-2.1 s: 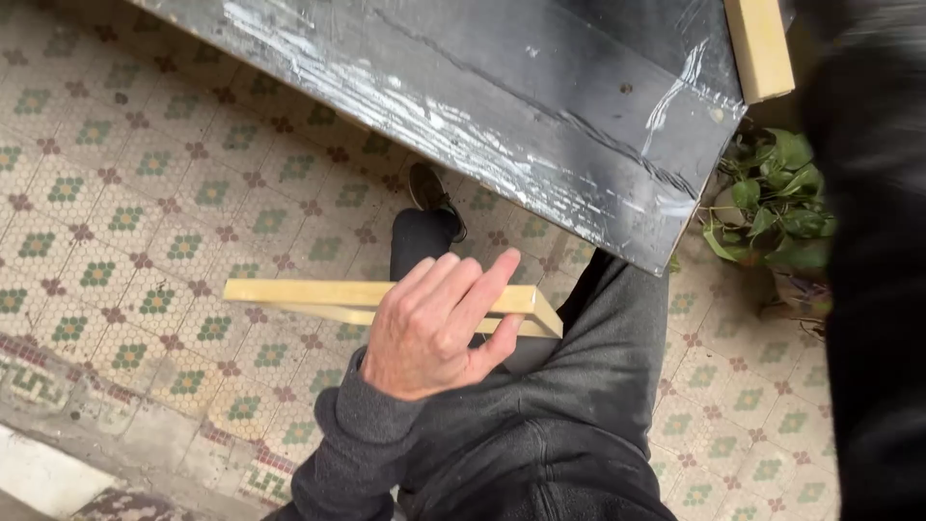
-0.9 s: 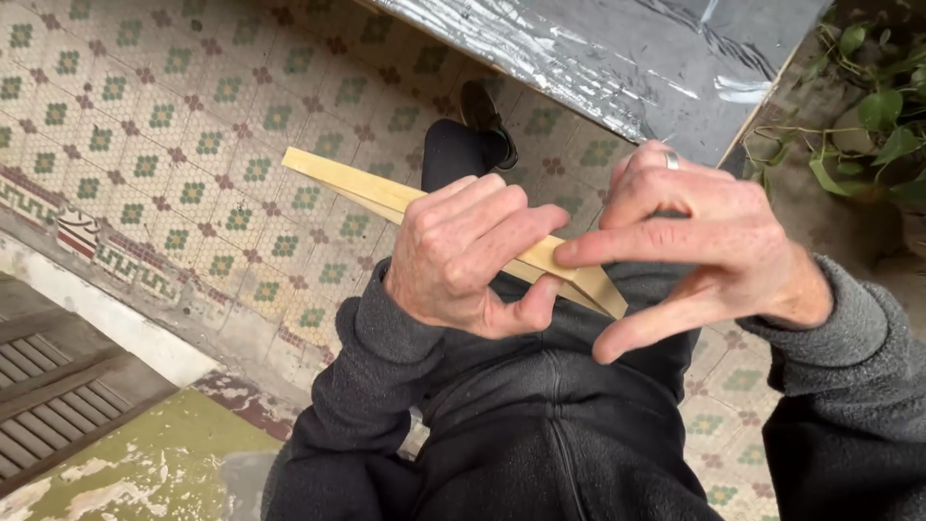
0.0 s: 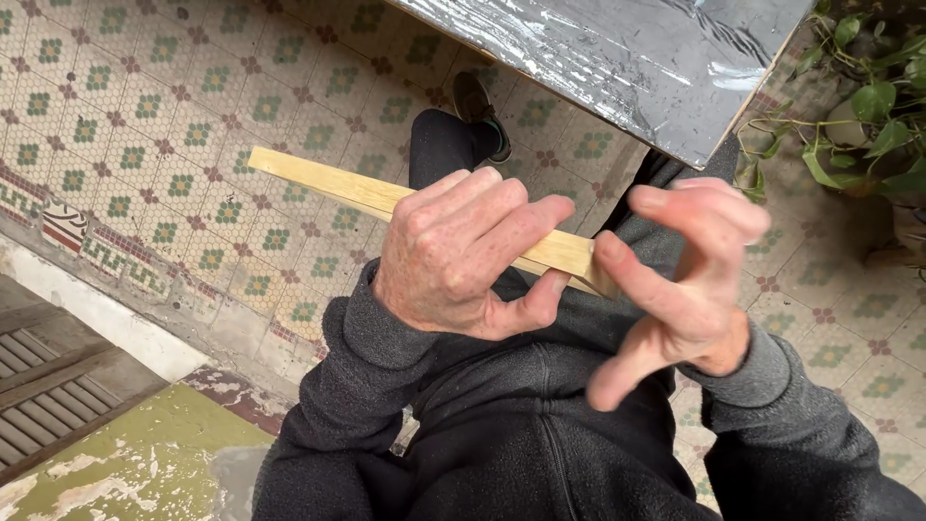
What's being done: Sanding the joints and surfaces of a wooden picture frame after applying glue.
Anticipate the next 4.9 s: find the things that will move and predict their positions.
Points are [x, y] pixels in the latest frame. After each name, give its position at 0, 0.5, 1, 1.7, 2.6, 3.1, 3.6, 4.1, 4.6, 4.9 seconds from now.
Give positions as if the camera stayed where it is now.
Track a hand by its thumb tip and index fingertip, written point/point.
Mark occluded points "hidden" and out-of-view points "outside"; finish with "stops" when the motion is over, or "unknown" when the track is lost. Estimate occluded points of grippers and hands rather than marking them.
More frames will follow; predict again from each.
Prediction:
light wooden picture frame: [428, 217] [434, 220] [436, 221] [434, 224] [306, 147] [277, 158] [292, 153] [308, 146] [323, 175] [377, 207]
left hand: [560, 269]/[561, 200] [572, 279]/[566, 212] [571, 274]/[574, 206] [565, 271]/[569, 206] [376, 240]/[376, 221] [484, 237]/[474, 216] [494, 236]/[483, 217] [487, 232]/[473, 212] [139, 233]/[172, 203] [213, 208]/[240, 180]
right hand: [595, 419]/[604, 245] [676, 436]/[597, 243] [686, 443]/[632, 274] [674, 451]/[618, 244] [634, 388]/[557, 173] [508, 386]/[515, 205] [605, 395]/[538, 200] [639, 444]/[551, 288] [546, 214]/[662, 56] [517, 241]/[605, 116]

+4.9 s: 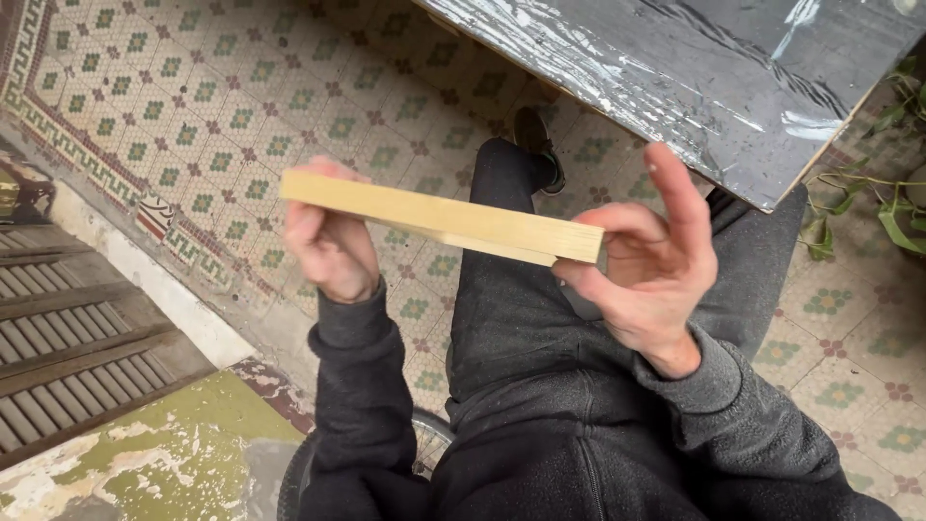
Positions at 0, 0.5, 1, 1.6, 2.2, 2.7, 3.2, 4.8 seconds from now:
light wooden picture frame: [443, 220] [473, 212] [452, 238] [457, 241] stops
left hand: [303, 206]/[328, 185] [568, 272]/[551, 179] [581, 282]/[568, 189] [584, 290]/[577, 199] [582, 293]/[581, 204] [582, 291]/[580, 200] [584, 298]/[580, 206] [578, 298]/[576, 210]
right hand: [568, 266]/[667, 158] [584, 280]/[660, 179] [591, 387]/[607, 247] [727, 404]/[638, 240] [726, 467]/[633, 316] [680, 469]/[637, 304] [649, 429]/[634, 290] [723, 482]/[639, 327]

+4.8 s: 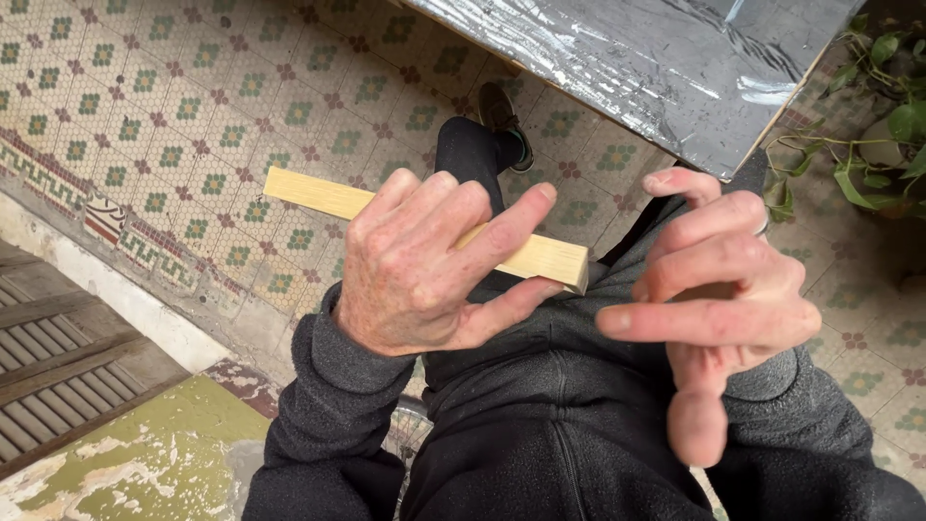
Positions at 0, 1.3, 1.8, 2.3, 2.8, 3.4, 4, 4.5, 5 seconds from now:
light wooden picture frame: [427, 227] outside stops
right hand: [713, 468]/[621, 312] [739, 290]/[670, 221] [587, 366]/[673, 214] [579, 345]/[636, 187] [523, 371]/[565, 212] [523, 330]/[604, 181] [539, 369]/[611, 232] [551, 346]/[622, 236] [676, 263]/[687, 240]

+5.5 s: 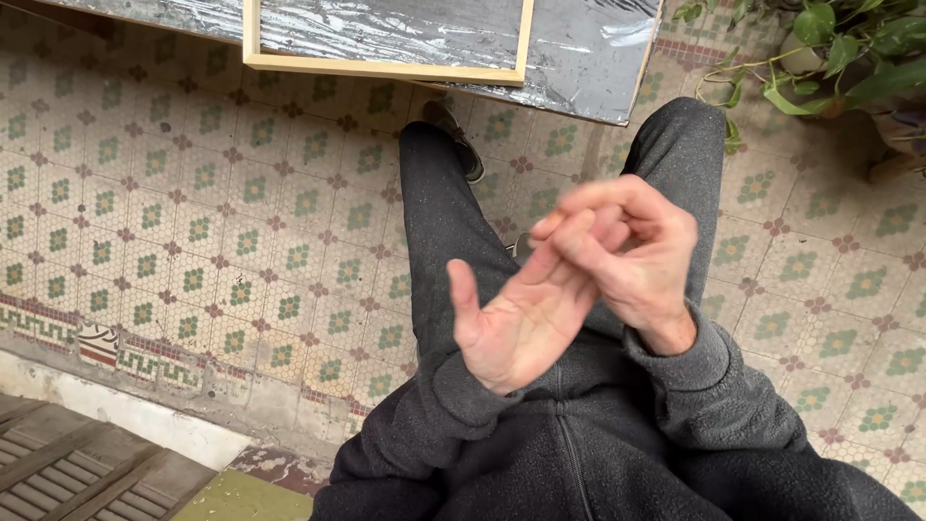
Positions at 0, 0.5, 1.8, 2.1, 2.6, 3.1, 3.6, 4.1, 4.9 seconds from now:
light wooden picture frame: [386, 17] [386, 17] [386, 17] [405, 30] [440, 42] [431, 55] [438, 58] [441, 59] [450, 53]
wooden sanding block: hidden hidden outside [662, 34] [632, 74] [582, 88] [572, 67] [606, 58] [626, 87]
left hand: [441, 265]/[559, 230] [501, 249]/[500, 244] unknown
right hand: [575, 198]/[559, 195] [616, 154]/[600, 144] outside [650, 105]/[668, 34] [628, 148]/[632, 80] [600, 151]/[597, 86] [590, 147]/[588, 86] [594, 133]/[592, 79] [611, 139]/[607, 84]

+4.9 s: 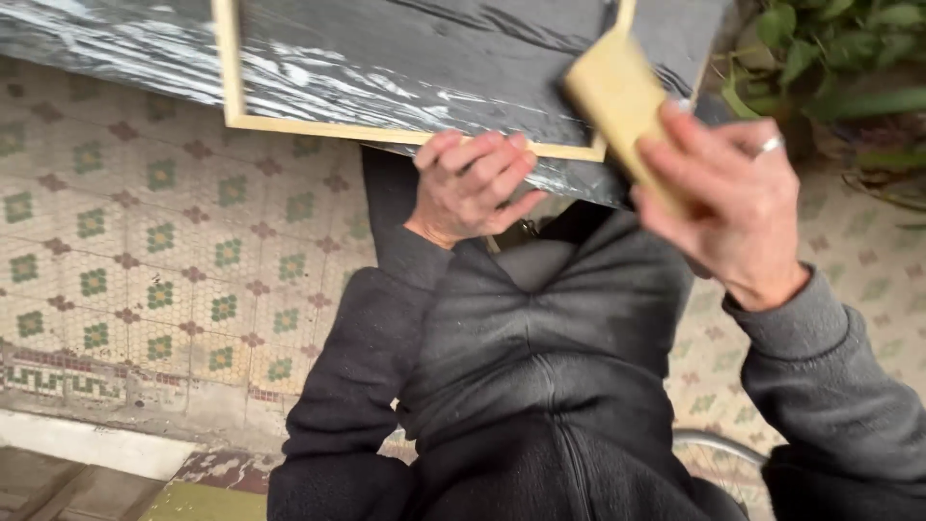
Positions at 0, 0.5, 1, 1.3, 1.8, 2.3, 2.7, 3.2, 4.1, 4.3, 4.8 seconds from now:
light wooden picture frame: [420, 51] [412, 51] [400, 52] [403, 57] [413, 54] [415, 46] [415, 55] [415, 48] [414, 48] [398, 62] [406, 58]
wooden sanding block: [645, 145] [595, 161] [575, 108] [576, 115] [640, 106] [623, 154] [628, 99] [632, 153] [634, 139] [565, 154] [618, 109]
right hand: [622, 196]/[627, 142] [610, 201]/[615, 156] [604, 185]/[608, 135] [602, 187]/[611, 137] [621, 180]/[629, 131] [619, 198]/[628, 146] [610, 172]/[619, 122] [628, 197]/[638, 146] [617, 193]/[628, 142] [592, 193]/[602, 145] [600, 177]/[613, 125]

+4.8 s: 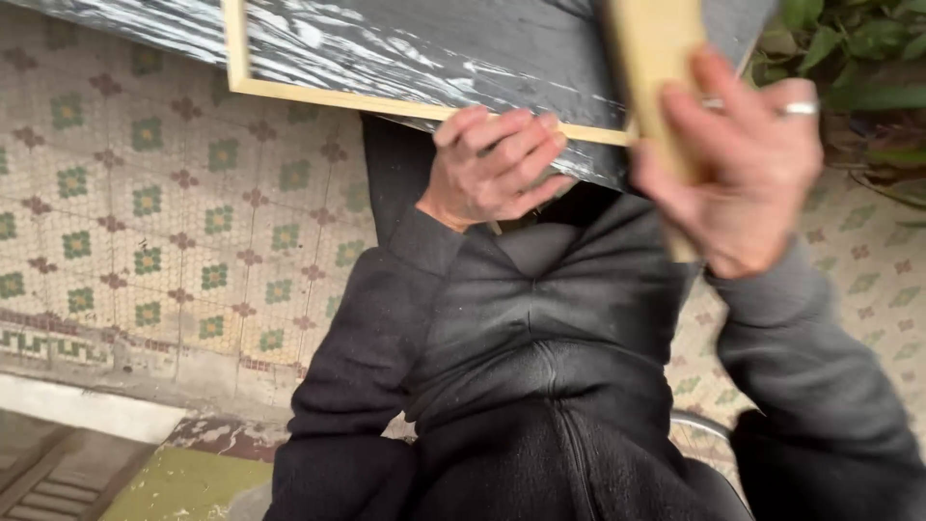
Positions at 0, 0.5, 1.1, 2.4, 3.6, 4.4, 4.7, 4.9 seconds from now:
light wooden picture frame: [437, 38] [450, 31] [445, 32] [429, 43] [424, 20] [429, 18] [424, 17] [434, 7]
wooden sanding block: [666, 109] [678, 150] [683, 133] [635, 106] [608, 129] [674, 106] [664, 102] [651, 164]
left hand: [563, 179]/[559, 144] [562, 185]/[559, 147] [558, 183]/[555, 148] [555, 191]/[550, 156] stops
right hand: [637, 179]/[660, 126] [649, 195]/[674, 146] [644, 191]/[665, 138] [631, 191]/[650, 135] [630, 203]/[641, 155] [641, 186]/[659, 134] [634, 184]/[652, 135] [644, 209]/[657, 165]

